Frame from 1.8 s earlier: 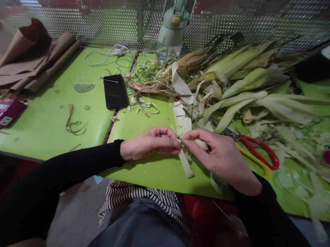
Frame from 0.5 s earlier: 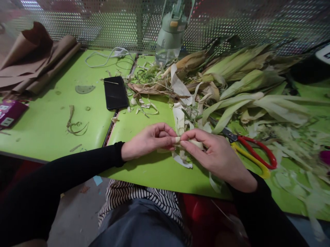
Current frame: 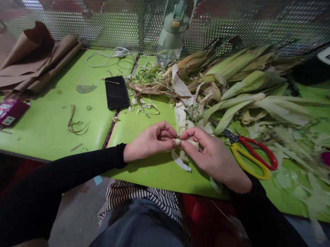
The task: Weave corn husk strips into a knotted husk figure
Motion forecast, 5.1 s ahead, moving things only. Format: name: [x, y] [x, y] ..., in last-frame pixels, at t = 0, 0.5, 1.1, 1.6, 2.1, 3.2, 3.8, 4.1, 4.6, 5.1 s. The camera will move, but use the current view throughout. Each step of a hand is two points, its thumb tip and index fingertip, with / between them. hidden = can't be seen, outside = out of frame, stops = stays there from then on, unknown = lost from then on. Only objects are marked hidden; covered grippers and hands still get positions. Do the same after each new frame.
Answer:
pale knotted corn husk strips: [178, 142] [180, 141] [178, 142] [178, 143] [178, 139] [179, 132] [179, 123] [182, 109] [189, 79] [194, 83]
left hand: [179, 143]/[174, 135] [188, 143]/[175, 139] [184, 141]/[177, 140] [181, 145]/[178, 140] [180, 139]/[175, 135] [178, 135]/[177, 127] [176, 125]/[172, 110] [177, 111]/[177, 93] [191, 86]/[182, 84] [203, 86]/[189, 87]
right hand: [181, 140]/[181, 140] [184, 139]/[185, 142] [182, 143]/[180, 146] [183, 141]/[180, 145] [186, 137]/[186, 136] [178, 141]/[182, 129] [183, 133]/[185, 134] [192, 117]/[187, 111] [205, 72]/[189, 82] [215, 76]/[192, 85]

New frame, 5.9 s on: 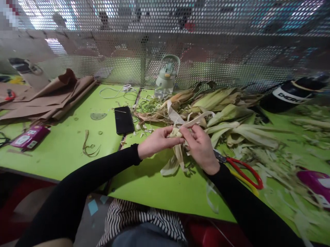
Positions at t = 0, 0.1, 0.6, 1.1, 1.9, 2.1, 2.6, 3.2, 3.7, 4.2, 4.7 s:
pale knotted corn husk strips: [177, 132] [179, 130] [180, 138] [182, 139] [174, 130] [176, 130] [179, 132] [180, 138] [177, 134] stops
left hand: [191, 142]/[183, 138] [190, 137]/[179, 138] [195, 148]/[182, 149] [185, 136]/[180, 149] [176, 125]/[181, 129] [180, 129]/[184, 134] [181, 135]/[179, 135] [185, 144]/[180, 146] [176, 129]/[184, 141] [177, 127]/[185, 132] [176, 127]/[181, 134]
right hand: [179, 128]/[180, 130] [183, 125]/[181, 128] [176, 131]/[174, 134] [185, 123]/[172, 130] [165, 140]/[173, 150] [161, 148]/[171, 159] [182, 129]/[182, 141] [183, 132]/[178, 137] [176, 136]/[176, 139] [183, 131]/[183, 131] [184, 131]/[183, 131]

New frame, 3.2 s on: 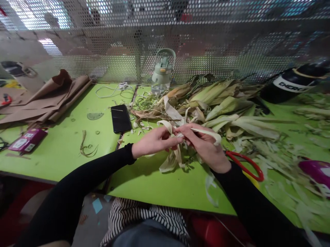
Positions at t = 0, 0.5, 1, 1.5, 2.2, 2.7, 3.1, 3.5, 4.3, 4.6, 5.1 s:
left hand: [182, 139]/[177, 141] [173, 125]/[182, 137] [173, 123]/[182, 127] [173, 122]/[178, 130] [172, 130]/[171, 131] [173, 128]/[169, 133] [174, 129]/[168, 135] [177, 135]/[173, 136] [175, 134]/[175, 138] [175, 138]/[172, 143] [170, 135]/[174, 142]
right hand: [180, 127]/[175, 132] [172, 131]/[173, 134] [180, 126]/[180, 126] [181, 126]/[181, 126] [170, 134]/[169, 131] [170, 136]/[168, 132] [170, 137]/[168, 137] [173, 135]/[172, 131] [178, 130]/[173, 129] [176, 131]/[171, 131] [178, 127]/[175, 136]

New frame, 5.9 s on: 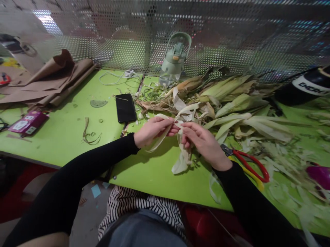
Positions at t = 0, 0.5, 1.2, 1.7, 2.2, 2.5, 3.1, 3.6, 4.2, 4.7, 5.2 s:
pale knotted corn husk strips: [177, 123] [178, 122] [175, 127] [182, 131] [172, 128] [177, 135] [178, 137] [177, 135] [180, 141] stops
left hand: [174, 120]/[178, 126] [171, 116]/[178, 117] [171, 122]/[177, 121] [187, 133]/[182, 132] [170, 128]/[169, 130] [180, 143]/[172, 145] [180, 141]/[178, 145] [186, 149]/[182, 149] [182, 151]/[179, 152] [178, 145]/[180, 148] [177, 145]/[180, 146]
right hand: [184, 125]/[178, 125] [181, 129]/[183, 141] [175, 139]/[167, 133] [185, 126]/[186, 127] [177, 137]/[174, 136] [180, 132]/[178, 133] [182, 138]/[186, 130] [175, 136]/[175, 132] [184, 134]/[182, 133] [182, 142]/[180, 144] [182, 139]/[183, 143]

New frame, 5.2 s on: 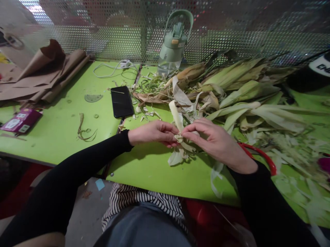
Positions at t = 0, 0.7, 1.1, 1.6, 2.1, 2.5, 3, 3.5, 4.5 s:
pale knotted corn husk strips: [179, 137] [177, 133] [177, 132] [178, 135] [180, 129] [179, 120] [176, 121] [182, 123] [183, 125]
left hand: [177, 139]/[181, 140] [179, 134]/[184, 135] [178, 135]/[182, 131] [180, 139]/[182, 137] [181, 131]/[182, 132] [179, 123]/[179, 119] [179, 124]/[184, 120] [183, 127]/[177, 124] [182, 131]/[184, 124]
right hand: [182, 133]/[184, 137] [178, 134]/[180, 136] [179, 134]/[180, 133] [178, 131]/[178, 135] [183, 127]/[184, 128] [175, 127]/[172, 133] [163, 146]/[166, 150] [195, 120]/[190, 134] [211, 117]/[221, 95]

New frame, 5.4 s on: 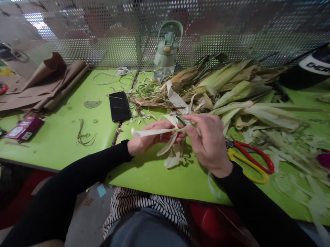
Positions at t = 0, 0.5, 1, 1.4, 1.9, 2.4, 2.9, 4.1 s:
pale knotted corn husk strips: [177, 129] [176, 135] [178, 135] [180, 134] [178, 135] [177, 137] [179, 139] [176, 144]
left hand: [174, 123]/[178, 129] [179, 136]/[172, 134] [179, 136]/[174, 132] [178, 135]/[174, 139] [175, 136]/[178, 141] [178, 140]/[177, 137] [182, 146]/[178, 148] [179, 143]/[181, 150]
right hand: [185, 127]/[180, 122] [175, 127]/[177, 137] [175, 126]/[173, 130] [181, 125]/[183, 130] [180, 127]/[181, 129] [177, 129]/[178, 132] [177, 129]/[180, 131] [171, 133]/[176, 140]

